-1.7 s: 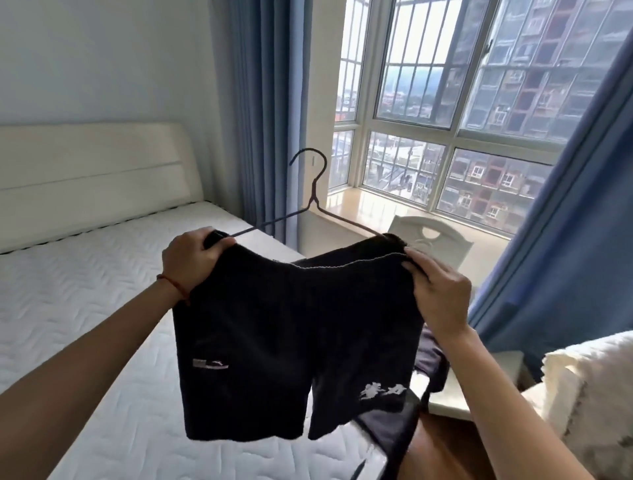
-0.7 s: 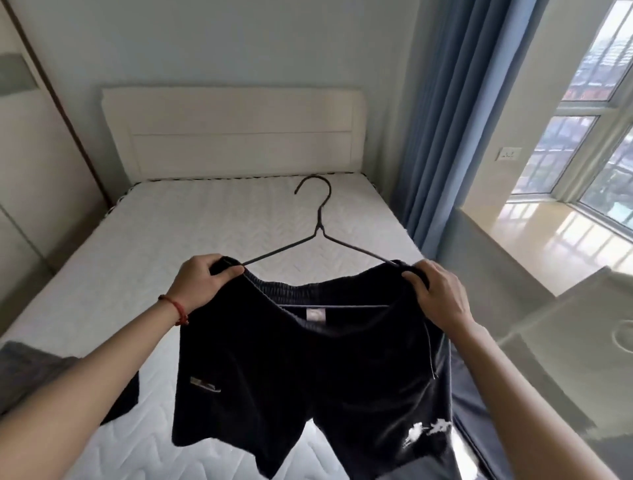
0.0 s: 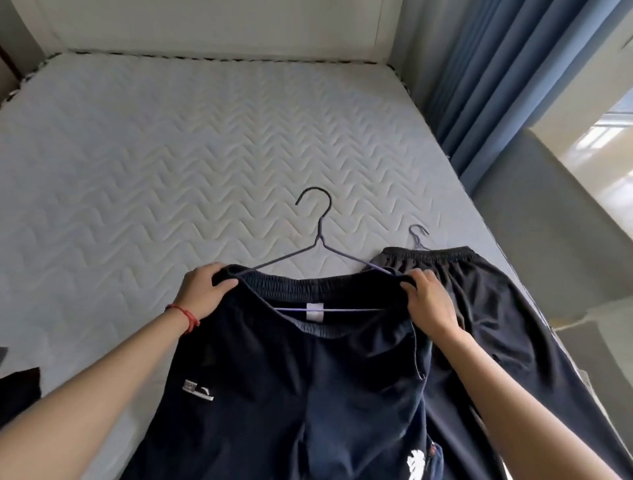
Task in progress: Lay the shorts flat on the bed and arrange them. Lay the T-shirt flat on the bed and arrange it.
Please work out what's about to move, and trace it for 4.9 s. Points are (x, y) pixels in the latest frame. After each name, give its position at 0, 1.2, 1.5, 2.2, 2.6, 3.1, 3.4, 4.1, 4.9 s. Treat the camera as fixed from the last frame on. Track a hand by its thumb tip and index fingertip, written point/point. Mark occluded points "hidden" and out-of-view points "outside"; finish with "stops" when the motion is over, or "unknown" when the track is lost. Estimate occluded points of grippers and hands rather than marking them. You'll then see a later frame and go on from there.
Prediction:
navy shorts on a purple hanger: (307, 401) (308, 382) (312, 383) (294, 370) (294, 374) (290, 370) (300, 348) stops
left hand: (237, 280)/(235, 271) (152, 469)/outside outside outside outside outside outside outside unknown
right hand: (403, 281)/(406, 278) outside outside (429, 450)/(442, 442) (474, 479)/outside (461, 464)/(467, 462) outside outside outside

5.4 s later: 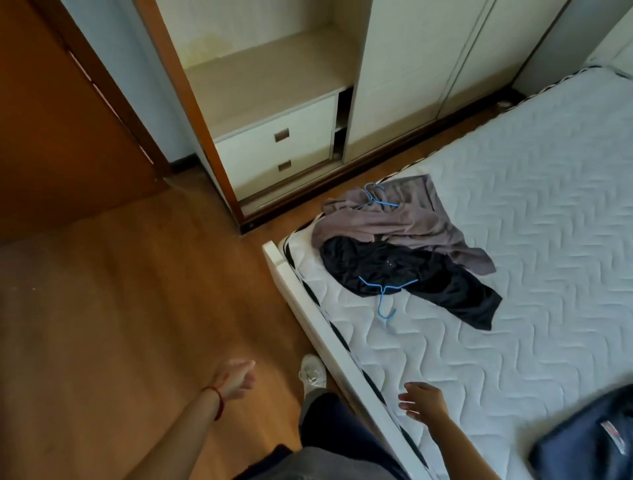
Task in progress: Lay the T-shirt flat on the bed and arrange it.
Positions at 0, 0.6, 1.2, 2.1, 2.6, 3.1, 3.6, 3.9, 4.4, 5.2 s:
grey-brown T-shirt on a blue hanger: (401, 220) (401, 220) (401, 220) (387, 233) (398, 201) (433, 119) (483, 56) (535, 134) hidden outside
left hand: (253, 362)/(252, 365) (231, 257)/(228, 266) (328, 184)/(325, 194) (347, 192)/(339, 201) (376, 126)/(368, 140) outside/(406, 5) outside outside unknown
right hand: (407, 390)/(403, 391) (369, 253)/(363, 251) (402, 203)/(400, 206) (418, 208)/(419, 204) (472, 151)/(471, 155) (597, 24)/(594, 32) outside unknown

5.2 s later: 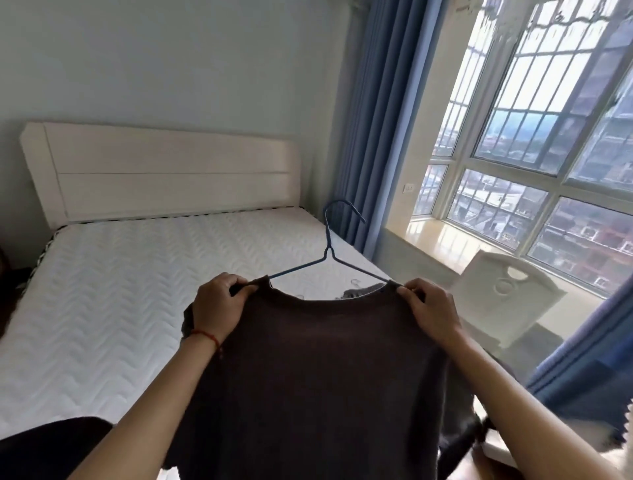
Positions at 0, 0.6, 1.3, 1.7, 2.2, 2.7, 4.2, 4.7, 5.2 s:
grey-brown T-shirt on a blue hanger: (321, 391) (300, 322) (260, 332) (253, 362) (251, 375) (254, 372) (256, 378) (259, 383) (263, 406)
left hand: (254, 283)/(250, 282) (238, 259)/(232, 261) (212, 289)/(208, 292) (209, 318)/(199, 313) (262, 372)/(252, 378) (261, 376)/(249, 384) (176, 372)/(179, 377) (173, 407)/(161, 409) outside
right hand: (400, 288)/(400, 291) (331, 245)/(331, 248) (281, 275)/(280, 276) (268, 303)/(270, 295) (306, 327)/(311, 322) (296, 324)/(300, 327) (260, 391)/(257, 382) (261, 388)/(258, 379) (339, 421)/(340, 409)

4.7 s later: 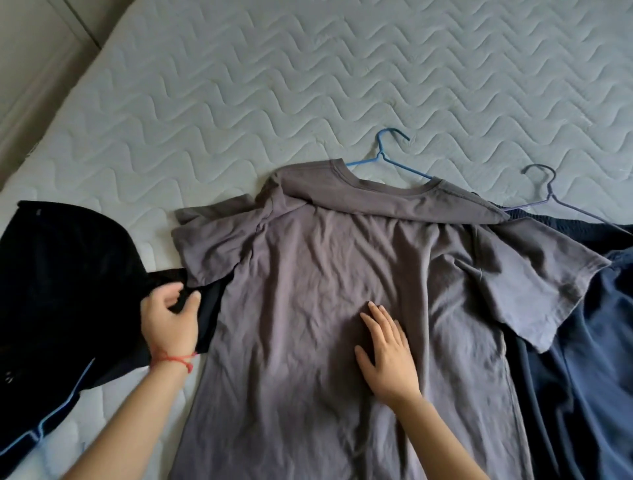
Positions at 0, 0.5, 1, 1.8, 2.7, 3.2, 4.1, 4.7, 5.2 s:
grey-brown T-shirt on a blue hanger: (361, 327) (351, 361) (349, 377) (356, 472) (349, 396) (354, 385) (356, 386) (356, 386) (352, 343)
left hand: (196, 294)/(181, 285) (211, 451)/(187, 433) outside outside (388, 432)/(364, 385) (381, 414)/(357, 377) (394, 434)/(361, 374) (322, 377)/(309, 338) (321, 379)/(311, 333)
right hand: (359, 342)/(363, 312) outside outside outside (565, 399)/(568, 378) (535, 317)/(542, 328) (488, 378)/(490, 357) (414, 297)/(418, 282) (435, 217)/(440, 208)

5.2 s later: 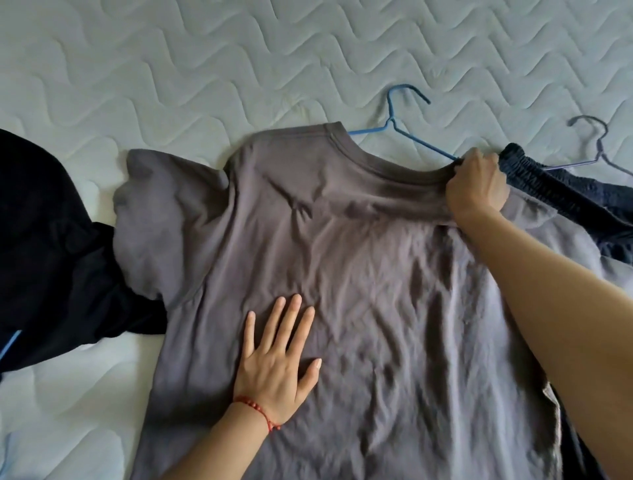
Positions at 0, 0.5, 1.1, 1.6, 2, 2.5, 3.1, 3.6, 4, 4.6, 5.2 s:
grey-brown T-shirt on a blue hanger: (351, 317) (354, 311) (417, 287) stops
black Li-Ning T-shirt on a blue hanger: (54, 262) (54, 262) (54, 262) (54, 262) (48, 257) (26, 263) outside hidden hidden hidden outside
left hand: (316, 359)/(306, 306) (316, 361)/(306, 307) (207, 392)/(220, 370) outside outside outside unknown
right hand: (467, 171)/(473, 161) (447, 150)/(450, 131) (268, 373)/(268, 341) (22, 376)/(11, 353) (58, 314)/(41, 294) outside unknown

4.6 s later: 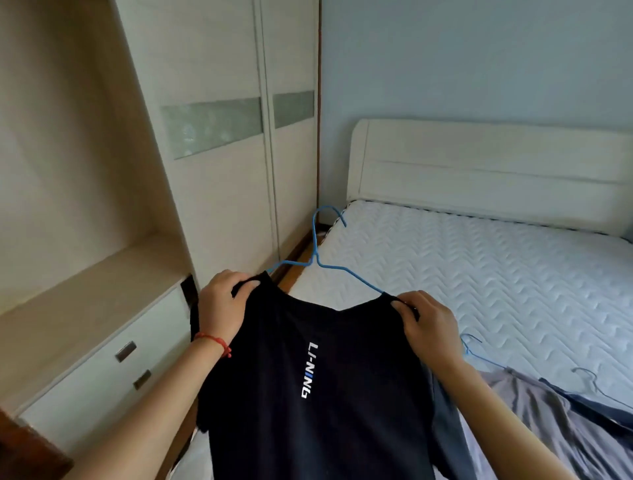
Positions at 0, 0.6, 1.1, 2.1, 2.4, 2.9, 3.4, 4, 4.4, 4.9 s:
black Li-Ning T-shirt on a blue hanger: (316, 396) (327, 325) (331, 366) (326, 377) (329, 368) (329, 372) (330, 381) (335, 390) (333, 387) (336, 397)
left hand: (253, 279)/(252, 278) (319, 249)/(318, 248) (326, 313)/(321, 302) (326, 391)/(320, 384) (327, 391)/(319, 385) (327, 390)/(320, 385) (309, 362)/(306, 354) (296, 330)/(292, 329) (270, 318)/(266, 319) (250, 335)/(245, 339)
right hand: (397, 299)/(394, 300) (402, 282)/(399, 282) (378, 332)/(390, 324) (403, 367)/(414, 365) (422, 355)/(424, 359) (413, 365)/(422, 362) (341, 379)/(348, 375) stops

